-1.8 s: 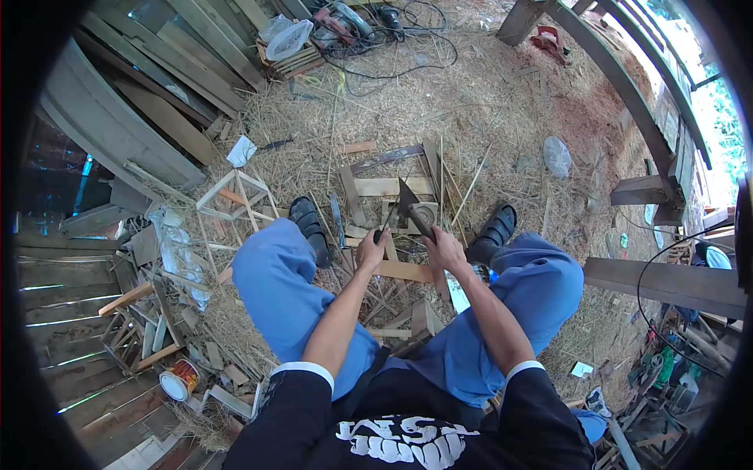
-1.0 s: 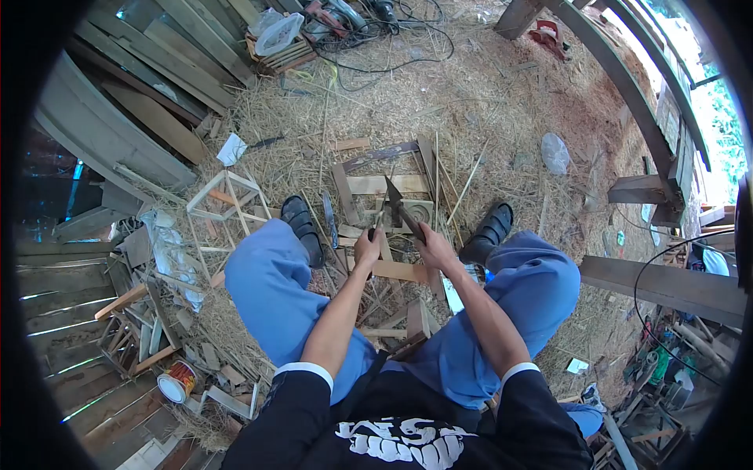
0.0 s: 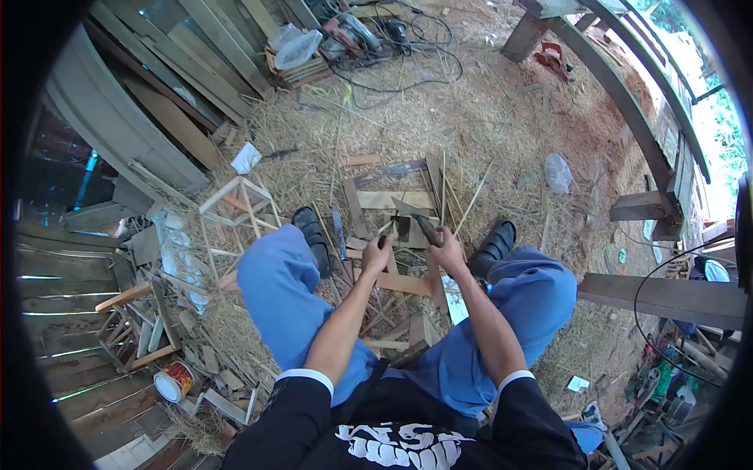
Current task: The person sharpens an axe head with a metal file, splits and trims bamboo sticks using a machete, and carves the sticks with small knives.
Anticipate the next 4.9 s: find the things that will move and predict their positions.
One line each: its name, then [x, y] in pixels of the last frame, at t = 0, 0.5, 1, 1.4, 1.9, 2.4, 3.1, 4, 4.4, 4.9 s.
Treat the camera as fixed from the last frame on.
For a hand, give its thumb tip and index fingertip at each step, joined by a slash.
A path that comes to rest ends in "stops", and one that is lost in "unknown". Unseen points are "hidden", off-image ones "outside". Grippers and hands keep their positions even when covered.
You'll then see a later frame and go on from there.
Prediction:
small axe with dark wooden handle: [425, 224] [426, 235] [446, 263] stops
machete with black handle: [386, 231] [364, 183] [432, 165] [439, 177] [432, 164] [423, 179] [421, 179] [401, 165] [399, 163] [451, 199]
split bamboo stick: [384, 228] [400, 233] [429, 243] [440, 217] [426, 205] [423, 206] [421, 205] [428, 205] stops
left hand: [392, 234]/[386, 242] [365, 208]/[361, 211] [402, 227]/[392, 199] [406, 231]/[400, 203] [395, 239]/[389, 222] [424, 266]/[415, 260] [414, 248]/[406, 254] [410, 230]/[400, 240] [401, 230]/[394, 234] [400, 244]/[396, 227]
right hand: [431, 247]/[438, 228] [431, 230]/[431, 217] [457, 246]/[444, 228] [432, 238]/[426, 252] [439, 242]/[445, 244] [440, 248]/[443, 256] [444, 235]/[438, 249] [453, 235]/[454, 244] [451, 237]/[453, 244] [447, 228]/[451, 238]

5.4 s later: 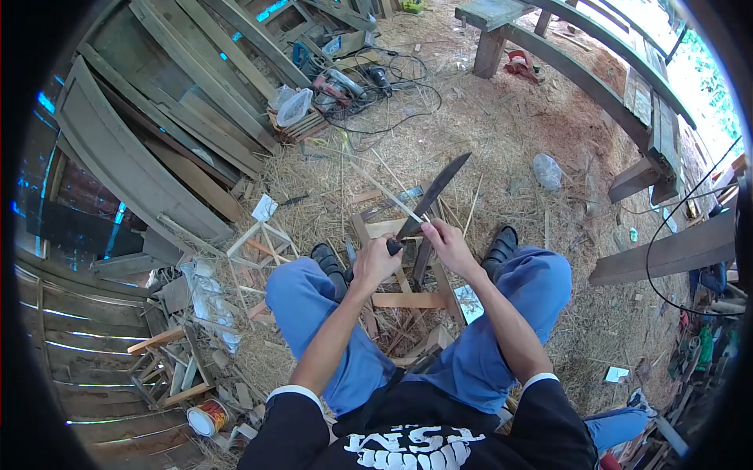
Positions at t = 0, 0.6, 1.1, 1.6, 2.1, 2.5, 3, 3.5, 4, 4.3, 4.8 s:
machete with black handle: [427, 200] [421, 200] [337, 181] [373, 188] [389, 194] [389, 199] [400, 205] [401, 202] [409, 203] [419, 209] [407, 211]
split bamboo stick: [402, 206] [407, 208] [427, 209] [434, 214] [446, 216] [487, 204] [463, 224] [469, 206] [464, 209] [455, 210] [449, 234]
left hand: [400, 252]/[394, 243] [410, 261]/[398, 262] [363, 226]/[357, 235] [390, 238]/[382, 242] [401, 240]/[393, 242] [402, 243]/[393, 248] [410, 245]/[403, 248] [414, 234]/[406, 238] [422, 229]/[415, 233] [427, 237]/[420, 240] [417, 240]/[409, 247]
right hand: [426, 225]/[430, 234] [435, 229]/[430, 230] [446, 229]/[440, 231] [441, 223]/[436, 209] [448, 220]/[449, 213] [482, 218]/[482, 217] [462, 237]/[462, 234] [464, 232]/[461, 236] [456, 237]/[460, 238] [449, 235]/[446, 238] [448, 252]/[443, 253]

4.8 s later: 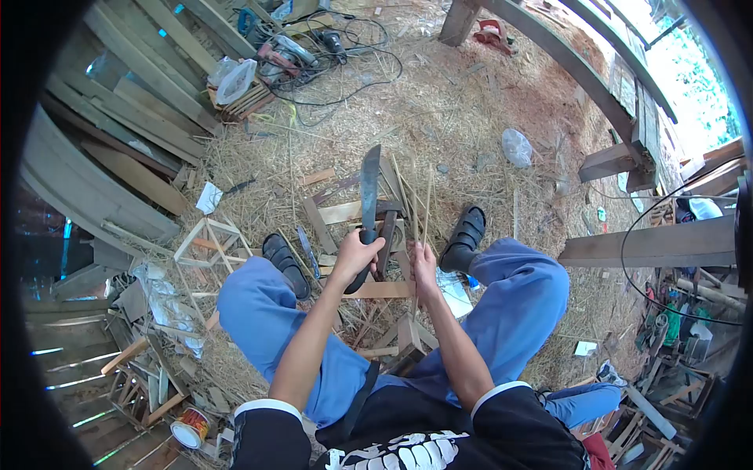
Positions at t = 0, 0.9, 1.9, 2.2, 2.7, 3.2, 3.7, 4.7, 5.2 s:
machete with black handle: [369, 204] [341, 217] [292, 225] [281, 207] [311, 209] [338, 196] [375, 211] [399, 246] [395, 169]
split bamboo stick: [421, 233] [418, 212] [350, 236] [331, 210] stops
left hand: [382, 239]/[374, 247] [361, 249]/[353, 259] [315, 246]/[311, 254] [305, 228]/[303, 236] [337, 234]/[334, 243] [363, 239]/[355, 245] [385, 239]/[385, 249] [390, 242]/[384, 253] [400, 191]/[396, 201]
right hand: [416, 245]/[411, 247] [408, 226]/[403, 230] [345, 248]/[346, 250] [344, 242]/[353, 232] [386, 262]/[384, 258] [419, 254]/[419, 238] [401, 264]/[398, 259] [395, 268]/[402, 278] [440, 169]/[435, 172]

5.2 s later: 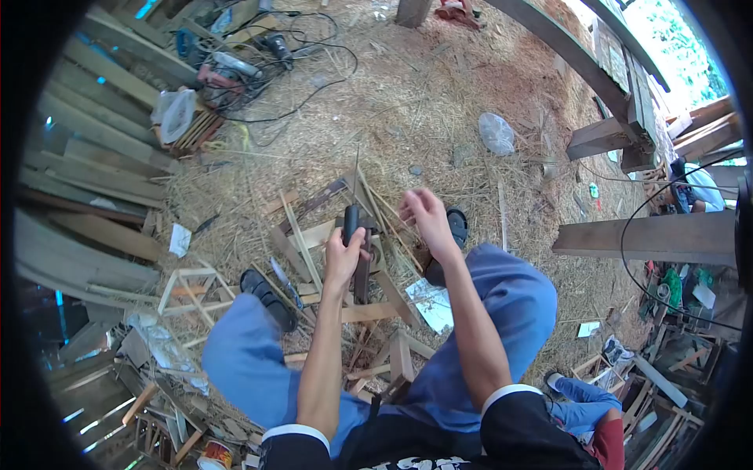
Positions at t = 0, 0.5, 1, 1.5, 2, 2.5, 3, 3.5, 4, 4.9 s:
machete with black handle: [354, 200] [354, 168] [358, 168] [352, 194] [307, 210] [325, 199] [299, 221] [303, 220] [304, 218] [367, 208]
thin bamboo stick: hidden hidden [413, 119] [409, 124] [357, 226] [365, 277] [359, 277] [342, 302] [321, 310] [330, 298]
left hand: [362, 227]/[361, 236] [364, 164]/[364, 173] [377, 160]/[375, 169] [377, 204]/[375, 213] [311, 312]/[313, 324] [314, 300]/[311, 305] [287, 300]/[290, 305] [290, 302]/[293, 306] [293, 298]/[296, 304] [350, 313]/[352, 294]
right hand: [406, 195]/[401, 199] [406, 148]/[407, 150] [404, 141]/[408, 147] [391, 162]/[395, 159] [376, 220]/[372, 205] [381, 299]/[396, 294] [372, 283]/[382, 274] [359, 310]/[360, 302] [343, 329]/[347, 311] [352, 279]/[347, 295]

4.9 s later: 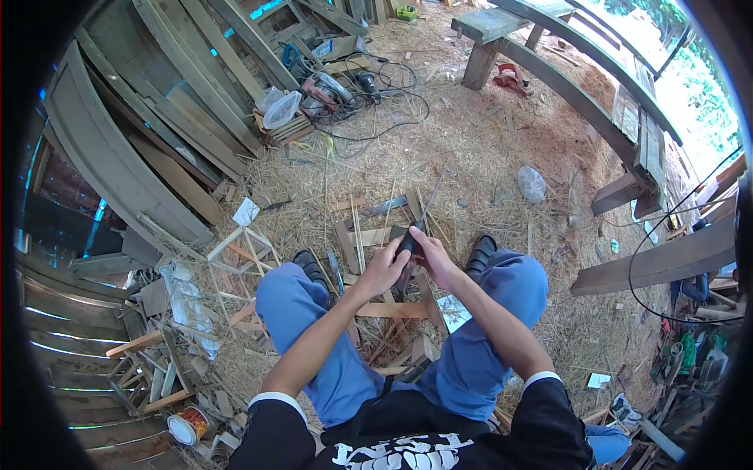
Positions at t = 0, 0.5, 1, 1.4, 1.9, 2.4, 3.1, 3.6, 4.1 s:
machete with black handle: [422, 216] [428, 241] [457, 207] [467, 209] stops
thin bamboo stick: [393, 244] [397, 243] [383, 235] [380, 237] [360, 275] [327, 298] [285, 325] [305, 315] [309, 319]
left hand: [408, 251]/[410, 245] [392, 242]/[390, 246] [365, 232]/[362, 236] [367, 235]/[364, 238] [345, 267]/[349, 265] [301, 318]/[305, 311] [269, 322]/[269, 315] [288, 317]/[288, 314] [300, 317]/[300, 311]
right hand: [415, 228]/[406, 244] [414, 252]/[416, 261] [426, 236]/[441, 214] [393, 247]/[395, 226] [376, 265]/[374, 243] [362, 277]/[357, 256] [300, 325]/[294, 316] [324, 323]/[320, 314] [321, 331]/[315, 321]

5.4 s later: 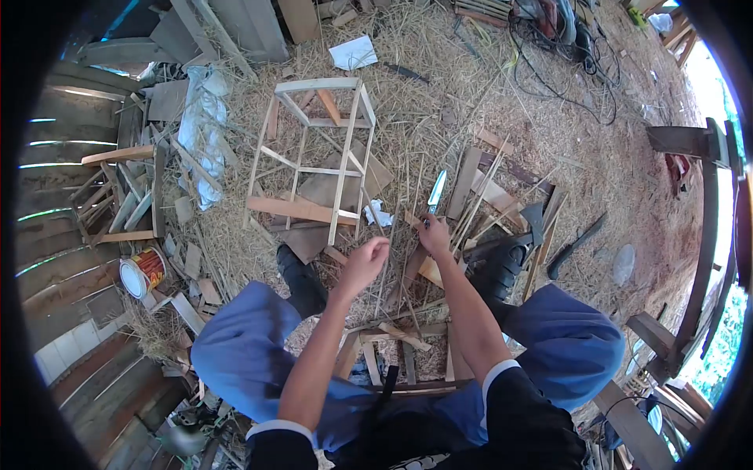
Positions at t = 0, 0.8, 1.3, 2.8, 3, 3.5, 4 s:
thin bamboo stick: [388, 253] [414, 217] [392, 236] [502, 444] [524, 448] [493, 386] [458, 346]
small pointed knife: [435, 195] [458, 238] [442, 252] [569, 364] [549, 358] [524, 302] [478, 267]
left hand: [387, 248]/[386, 240] [410, 253]/[406, 244] [393, 265]/[386, 264] outside outside [485, 411]/[490, 411] [448, 375]/[448, 353]
right hand: [420, 222]/[425, 215] [453, 246]/[453, 244] [434, 269]/[433, 271] [505, 451]/[506, 435] [491, 443]/[489, 423] [478, 382]/[486, 364] [462, 343]/[461, 317]

